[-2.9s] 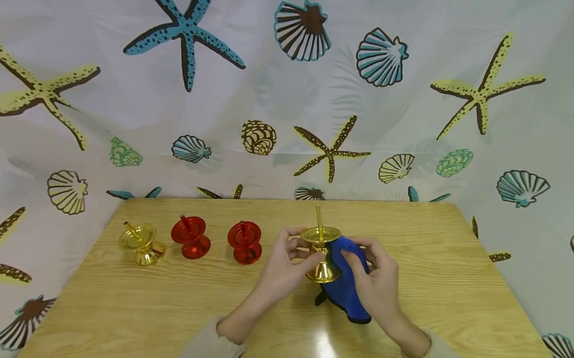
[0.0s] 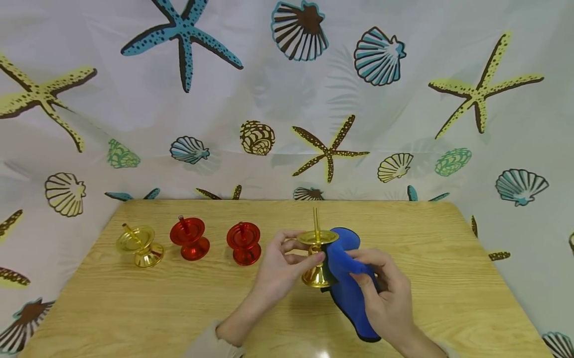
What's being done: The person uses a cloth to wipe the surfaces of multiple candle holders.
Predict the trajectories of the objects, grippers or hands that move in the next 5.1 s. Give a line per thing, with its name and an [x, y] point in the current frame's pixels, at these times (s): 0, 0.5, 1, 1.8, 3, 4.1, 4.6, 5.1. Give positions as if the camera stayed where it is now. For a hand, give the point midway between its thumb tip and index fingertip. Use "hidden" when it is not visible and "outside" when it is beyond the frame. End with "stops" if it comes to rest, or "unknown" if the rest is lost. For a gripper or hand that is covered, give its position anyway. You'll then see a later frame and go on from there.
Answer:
gold candle holder: [318, 255] [326, 257] [330, 256] [322, 256] [308, 251] [312, 246] stops
blue cloth with black trim: [349, 281] [350, 286] [351, 285] [350, 279] [373, 279] [385, 283] stops
left hand: [298, 237] [304, 237] [305, 238] [303, 239] [289, 239] [284, 240] [248, 249] [223, 241]
right hand: [331, 254] [327, 248] [330, 242] [325, 261] [349, 241] [360, 243] stops

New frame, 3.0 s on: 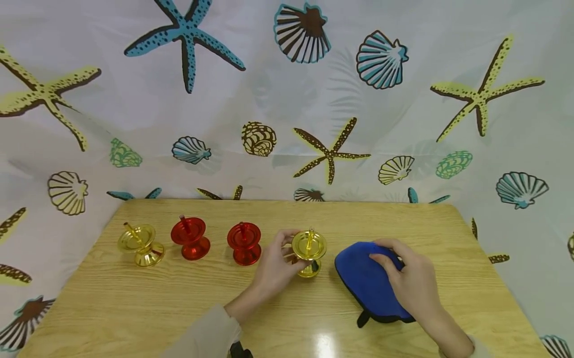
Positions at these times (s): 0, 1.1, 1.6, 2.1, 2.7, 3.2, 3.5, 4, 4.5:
red candle holder: [245, 244] [245, 244] [245, 244] [245, 244] [245, 243] [245, 243] [249, 245] [275, 253] [308, 269]
blue cloth with black trim: [373, 281] [385, 285] [384, 284] [385, 284] [383, 281] [382, 281] [380, 283] [367, 284] [362, 286]
left hand: [289, 240] [285, 241] [248, 249] [223, 242] [233, 233] [234, 230] [239, 232] [263, 240] [293, 255]
right hand: [349, 243] [360, 245] [360, 245] [360, 244] [359, 241] [361, 241] [359, 239] [351, 242] [343, 242]

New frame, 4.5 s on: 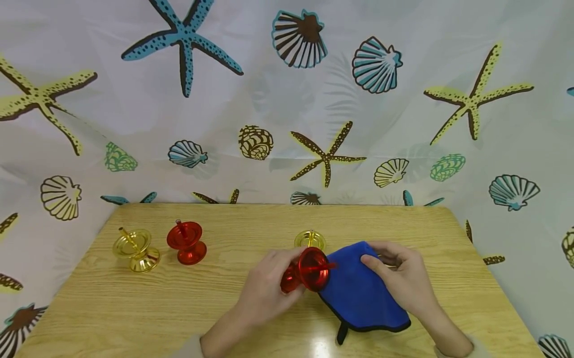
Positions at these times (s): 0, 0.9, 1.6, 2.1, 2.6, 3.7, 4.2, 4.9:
red candle holder: [306, 271] [321, 283] [314, 293] [319, 289] [320, 290] [316, 290] [315, 289] [318, 296]
blue cloth with black trim: [360, 288] [354, 287] [346, 285] [351, 291] [354, 304] [351, 306] [357, 315] [371, 306]
left hand: [290, 258] [309, 265] [305, 272] [304, 271] [307, 273] [305, 273] [298, 272] [302, 278]
right hand: [340, 244] [317, 266] [311, 281] [329, 286] [322, 282] [319, 285] [328, 282] [343, 255]

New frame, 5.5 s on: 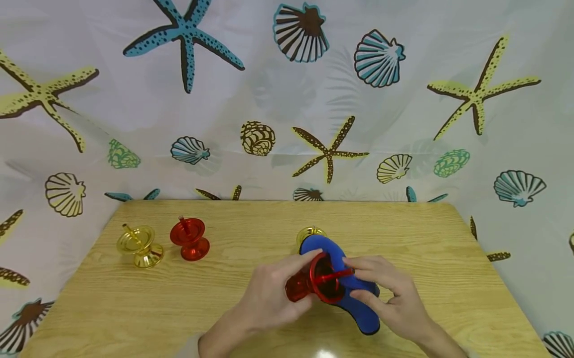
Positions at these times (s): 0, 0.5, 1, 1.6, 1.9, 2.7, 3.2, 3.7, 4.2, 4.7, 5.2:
red candle holder: [317, 280] [317, 278] [321, 281] [322, 284] [322, 285] [323, 284] [321, 284] [322, 288] [315, 286] [317, 295] [320, 289]
blue cloth with black trim: [352, 286] [350, 303] [346, 322] [362, 302] [357, 304] [345, 318] [352, 308] [360, 305] [348, 297] [347, 286] [360, 311]
left hand: [303, 264] [305, 264] [305, 266] [308, 270] stops
right hand: [327, 271] [317, 283] [314, 283] [349, 268] [338, 273] [317, 272] [333, 277] [349, 267] [330, 290] [334, 286] [338, 276]

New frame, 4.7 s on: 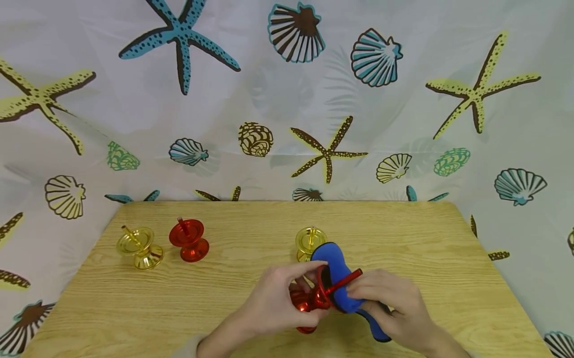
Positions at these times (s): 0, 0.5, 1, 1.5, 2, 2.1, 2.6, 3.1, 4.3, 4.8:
red candle holder: [315, 296] [318, 290] [323, 291] [314, 284] [313, 274] stops
blue cloth with black trim: [344, 287] [357, 313] [362, 308] [359, 298] [348, 294] [349, 292] [348, 292] [343, 297] [344, 292] [340, 309]
left hand: [309, 278] [309, 273] [308, 274] [303, 266] [300, 253] [302, 254] [302, 252] [296, 253] stops
right hand: [331, 287] [335, 278] [346, 269] [344, 267] [331, 264] [329, 262] [327, 261] [313, 259] [323, 264] [311, 264]

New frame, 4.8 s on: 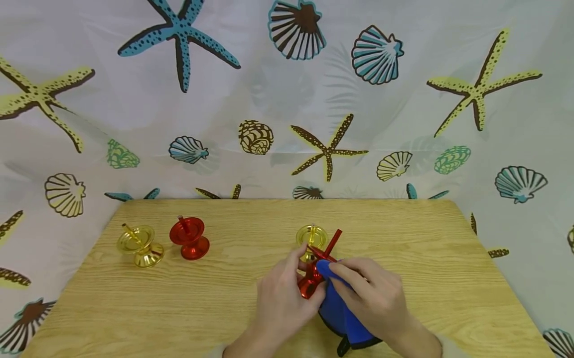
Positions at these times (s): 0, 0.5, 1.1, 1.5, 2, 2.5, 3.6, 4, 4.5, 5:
red candle holder: [314, 273] [310, 264] [322, 280] [335, 299] [338, 306] [330, 296] [337, 304] [328, 296] [330, 298] [334, 301]
blue cloth with black trim: [341, 307] [340, 298] [362, 293] [363, 296] [362, 284] [345, 273] [363, 300] [341, 273] [343, 277] [366, 301]
left hand: [298, 254] [295, 249] [307, 270] [318, 287] [319, 293] [314, 286] [315, 291] [310, 286] [310, 285] [312, 292]
right hand: [312, 262] [322, 264] [340, 250] [335, 256] [337, 272] [328, 293] [326, 276] [319, 291] [319, 282] [323, 264]

